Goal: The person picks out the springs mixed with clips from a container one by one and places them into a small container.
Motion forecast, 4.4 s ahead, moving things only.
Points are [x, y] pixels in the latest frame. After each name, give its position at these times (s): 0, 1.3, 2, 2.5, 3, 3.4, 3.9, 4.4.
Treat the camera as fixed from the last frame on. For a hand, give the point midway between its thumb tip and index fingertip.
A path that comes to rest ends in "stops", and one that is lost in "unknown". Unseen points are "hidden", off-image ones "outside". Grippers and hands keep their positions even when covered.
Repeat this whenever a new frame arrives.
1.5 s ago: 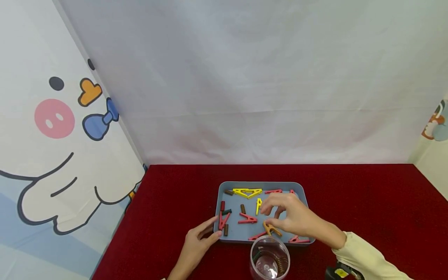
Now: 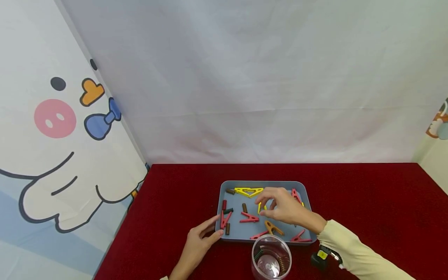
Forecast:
brown spring: [244, 208] [244, 208] [244, 208] [244, 208] [236, 209] stops
right hand: [252, 205] [244, 203] [240, 206] [239, 204] [237, 206] [232, 204] [229, 208] [230, 208]

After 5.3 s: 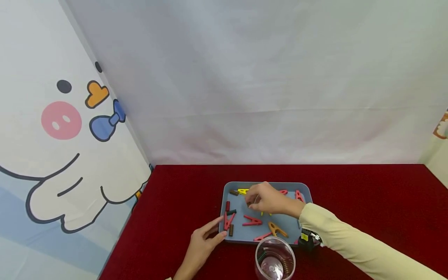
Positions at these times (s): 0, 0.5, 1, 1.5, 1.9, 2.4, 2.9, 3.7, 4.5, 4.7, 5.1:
brown spring: [249, 205] [255, 201] [259, 202] [263, 205] [266, 209] [269, 213] [270, 218] [273, 224] [275, 234] [275, 236] [277, 244]
right hand: [243, 202] [249, 199] [254, 200] [256, 203] [260, 207] [263, 211] [265, 215] [267, 221] [270, 231] [270, 233] [271, 241]

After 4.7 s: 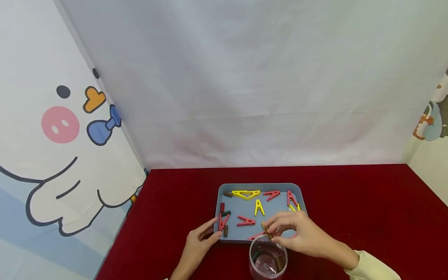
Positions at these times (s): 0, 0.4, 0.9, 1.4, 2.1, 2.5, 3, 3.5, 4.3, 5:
brown spring: [268, 233] [270, 241] [273, 248] [276, 264] stops
right hand: [263, 230] [264, 238] [264, 244] [264, 241] [256, 224] [252, 218] [248, 215] [243, 215] [234, 217] [225, 222]

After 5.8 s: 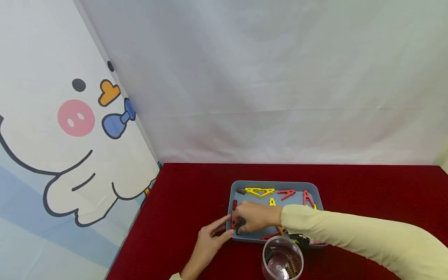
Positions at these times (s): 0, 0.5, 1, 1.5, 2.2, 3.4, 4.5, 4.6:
brown spring: [238, 228] [237, 228] [236, 227] [236, 227] [244, 224] [261, 222] [276, 230] [278, 232]
right hand: [234, 225] [234, 224] [234, 224] [235, 222] [240, 221] [256, 218] [271, 227] [273, 229]

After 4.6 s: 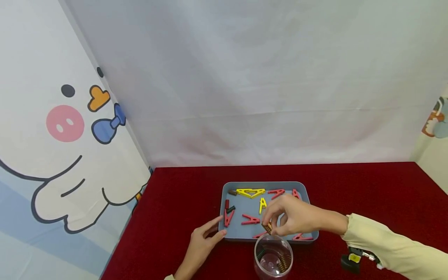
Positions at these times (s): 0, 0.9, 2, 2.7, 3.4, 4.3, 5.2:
brown spring: [267, 228] [276, 242] [280, 252] [283, 258] stops
right hand: [263, 226] [270, 240] [273, 247] [269, 231] [255, 206] [241, 202] [231, 203]

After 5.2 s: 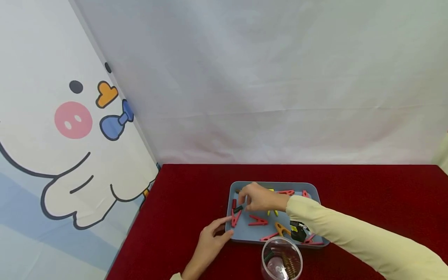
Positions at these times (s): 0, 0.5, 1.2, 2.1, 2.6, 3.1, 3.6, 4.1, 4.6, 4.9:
dark green spring: [239, 208] [238, 209] [240, 206] [249, 205] [256, 205] [261, 206] [268, 208] [274, 212] [280, 215] [282, 218]
right hand: [239, 204] [237, 203] [239, 200] [248, 201] [253, 201] [258, 202] [265, 205] [271, 208] [277, 211] [280, 214]

